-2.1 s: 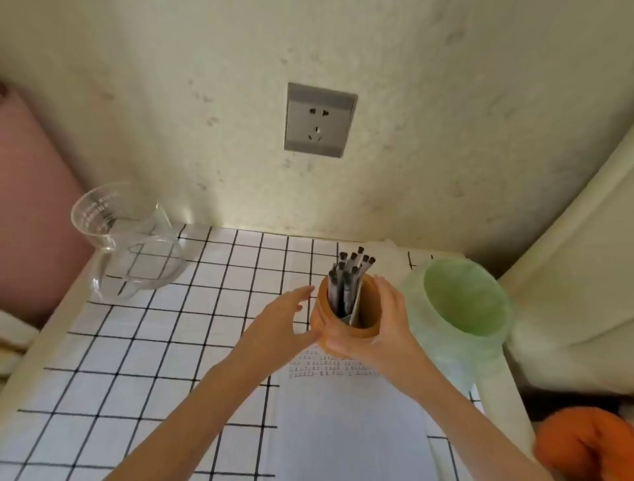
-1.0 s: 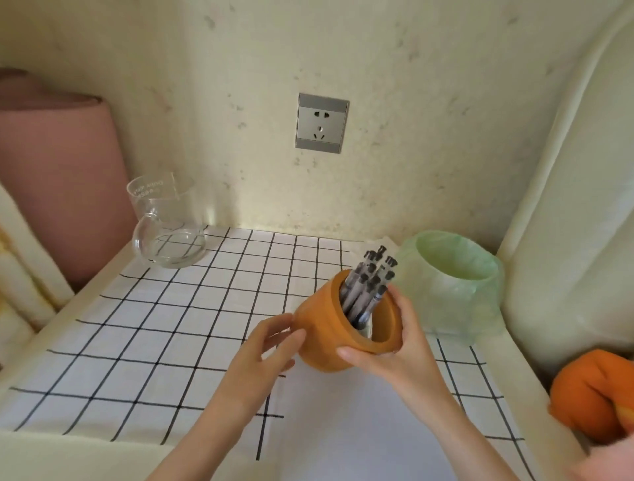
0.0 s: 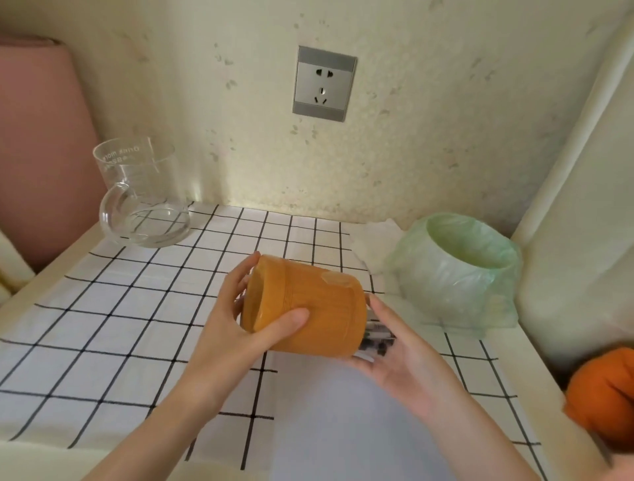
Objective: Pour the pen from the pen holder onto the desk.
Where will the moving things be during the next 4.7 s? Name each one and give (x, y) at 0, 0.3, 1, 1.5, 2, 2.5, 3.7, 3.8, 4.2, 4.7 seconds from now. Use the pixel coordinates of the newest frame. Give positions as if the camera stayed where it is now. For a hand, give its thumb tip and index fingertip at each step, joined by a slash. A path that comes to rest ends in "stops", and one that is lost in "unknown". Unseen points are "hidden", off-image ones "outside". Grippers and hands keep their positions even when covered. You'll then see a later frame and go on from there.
orange cylindrical pen holder: (304, 307) (294, 297) (271, 300) (267, 298) (232, 273) (219, 265) (296, 292) (309, 298) (355, 261) (351, 249)
bunch of black gel pens: (376, 335) (377, 326) (359, 330) (344, 335) (331, 319) (329, 333) (340, 345) (340, 345) (340, 345) (334, 332)
left hand: (301, 325)/(263, 247) (291, 316)/(244, 233) (259, 298)/(224, 243) (269, 302)/(225, 236) (213, 268)/(174, 225) (186, 251)/(188, 235) (249, 270)/(304, 289) (254, 273)/(311, 294) (320, 356)/(311, 295) (313, 386)/(312, 335)
right hand: (362, 304)/(348, 298) (373, 311)/(362, 307) (373, 316)/(370, 310) (319, 369)/(340, 294) (336, 339)/(338, 298) (324, 366)/(334, 298) (300, 363)/(315, 272) (299, 365)/(310, 281) (328, 305)/(367, 242) (324, 275)/(368, 233)

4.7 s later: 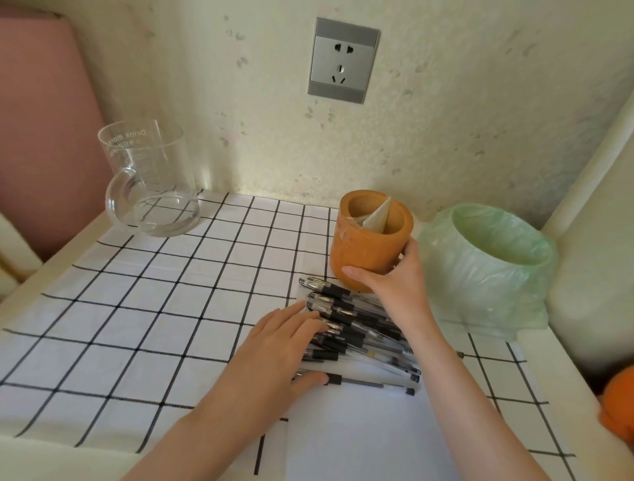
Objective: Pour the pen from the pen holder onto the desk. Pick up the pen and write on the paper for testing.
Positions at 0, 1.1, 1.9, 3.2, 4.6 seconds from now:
bunch of black gel pens: (355, 332) (343, 334) (307, 341) (234, 342) (210, 344)
clear gel pen with black grip: hidden hidden hidden (367, 336) (388, 323)
white paper sheet with writing: (369, 409) (369, 409) (369, 409) (369, 409) (395, 418)
left hand: (329, 387)/(328, 333) (320, 383)/(325, 315) (293, 375)/(281, 334) (288, 378)/(276, 347) (333, 424)/(337, 377)
right hand: (341, 268)/(388, 225) (359, 374)/(353, 311) (345, 359)/(339, 305) (360, 335)/(363, 325) (369, 363)/(358, 318)

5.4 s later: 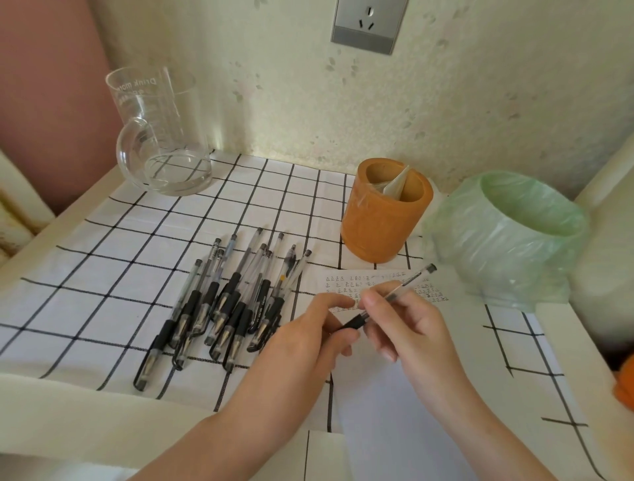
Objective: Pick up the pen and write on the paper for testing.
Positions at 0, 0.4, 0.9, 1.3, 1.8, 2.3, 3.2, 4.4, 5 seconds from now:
clear gel pen with black grip: (381, 303) (373, 301) (389, 295) (418, 296) (396, 290) (393, 291) (391, 291) (390, 291) (418, 289)
left hand: (356, 325)/(364, 307) (350, 323)/(359, 341) (369, 344)/(359, 324) (356, 366)/(356, 309) (360, 374)/(355, 307) (360, 373)/(351, 303) (361, 370)/(351, 305) (361, 372)/(347, 314) (362, 371)/(348, 314)
right hand: (367, 295)/(357, 309) (361, 292)/(353, 313) (386, 277)/(374, 296) (365, 281)/(374, 293) (346, 279)/(360, 311) (347, 286)/(362, 314) (347, 292)/(366, 314) (349, 292)/(370, 312) (366, 279)/(376, 302)

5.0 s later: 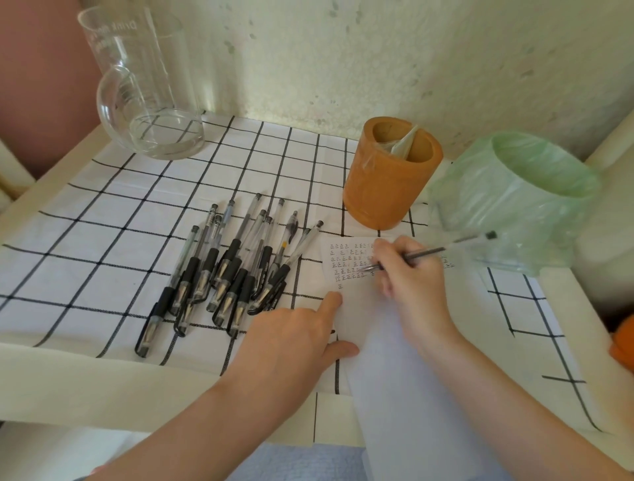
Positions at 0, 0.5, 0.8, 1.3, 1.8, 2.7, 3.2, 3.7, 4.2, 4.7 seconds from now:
clear gel pen with black grip: (428, 252) (431, 261) (417, 267) (396, 271) (380, 261) (375, 230) stops
clear gel pen with black grip: hidden hidden hidden hidden (300, 252) (296, 256) (369, 246) (380, 249) (433, 228) (408, 254)
left hand: (369, 335)/(354, 279) (325, 275)/(332, 227) (351, 287)/(341, 214) (355, 296)/(362, 238) (344, 284)/(331, 300) (299, 274)/(277, 262) (336, 265)/(333, 263) (352, 268)/(358, 291) (366, 314)/(360, 281) (363, 350)/(364, 279)
right hand: (372, 244)/(383, 267) (396, 235)/(401, 260) (381, 244)/(408, 278) (359, 249)/(389, 279) (369, 257)/(352, 270) (383, 231)/(364, 238) (346, 238)/(329, 254) (358, 240)/(356, 264) (418, 207)/(384, 220) (358, 241)/(359, 263)

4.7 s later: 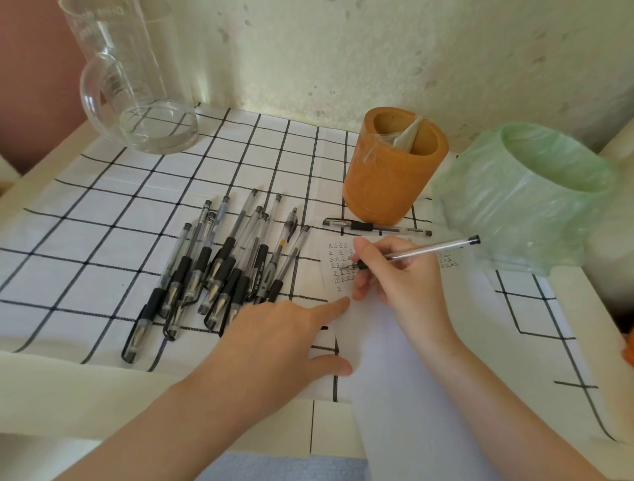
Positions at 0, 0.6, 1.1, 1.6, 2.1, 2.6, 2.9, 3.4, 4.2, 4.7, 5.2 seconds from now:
clear gel pen with black grip: (411, 253) (412, 255) (408, 254) (409, 254) (409, 254) (412, 254) (410, 255) (409, 254) (411, 253) (430, 264) (424, 265)
left hand: (363, 355)/(364, 279) (360, 353)/(361, 283) (359, 352)/(360, 284) (359, 353)/(360, 285) (359, 353)/(360, 285) (358, 352)/(358, 285) (358, 349)/(359, 284) (358, 349)/(359, 285) (360, 351)/(358, 285) (360, 353)/(359, 284) (321, 282)/(338, 227)
right hand: (358, 239)/(359, 262) (359, 251)/(376, 279) (356, 251)/(371, 278) (357, 252)/(373, 279) (358, 254)/(373, 279) (360, 251)/(376, 278) (356, 255)/(374, 278) (355, 255)/(373, 281) (360, 256)/(379, 279) (382, 247)/(383, 263) (393, 250)/(399, 273)

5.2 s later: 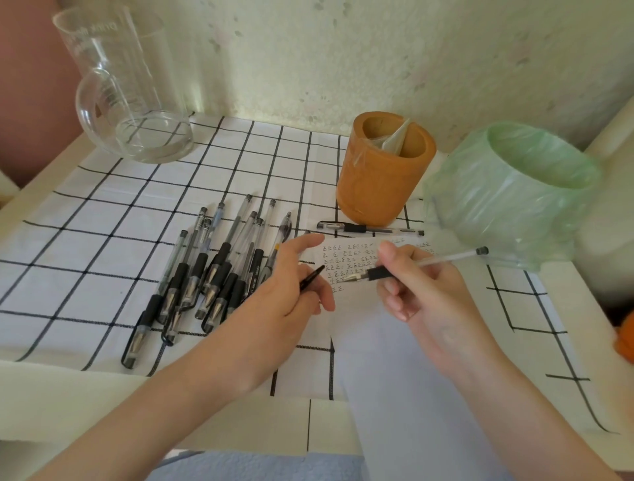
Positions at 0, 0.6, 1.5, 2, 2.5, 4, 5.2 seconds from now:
clear gel pen with black grip: (412, 265) (384, 265) (374, 249) (371, 238) stops
clear gel pen with black grip: (283, 269) (283, 269) (283, 269) (286, 271) (336, 258) (413, 254) (407, 256)
left hand: (315, 284)/(329, 230) (332, 290)/(345, 278) (345, 275)/(316, 278) (301, 277)/(274, 268) (324, 274)/(311, 270) (356, 337)/(357, 279) (353, 338)/(354, 285)
right hand: (382, 251)/(390, 273) (343, 267)/(348, 277) (366, 237)/(348, 258) (386, 232)/(364, 242) (336, 243)/(309, 256) (355, 243)/(373, 276) (360, 252)/(378, 277)

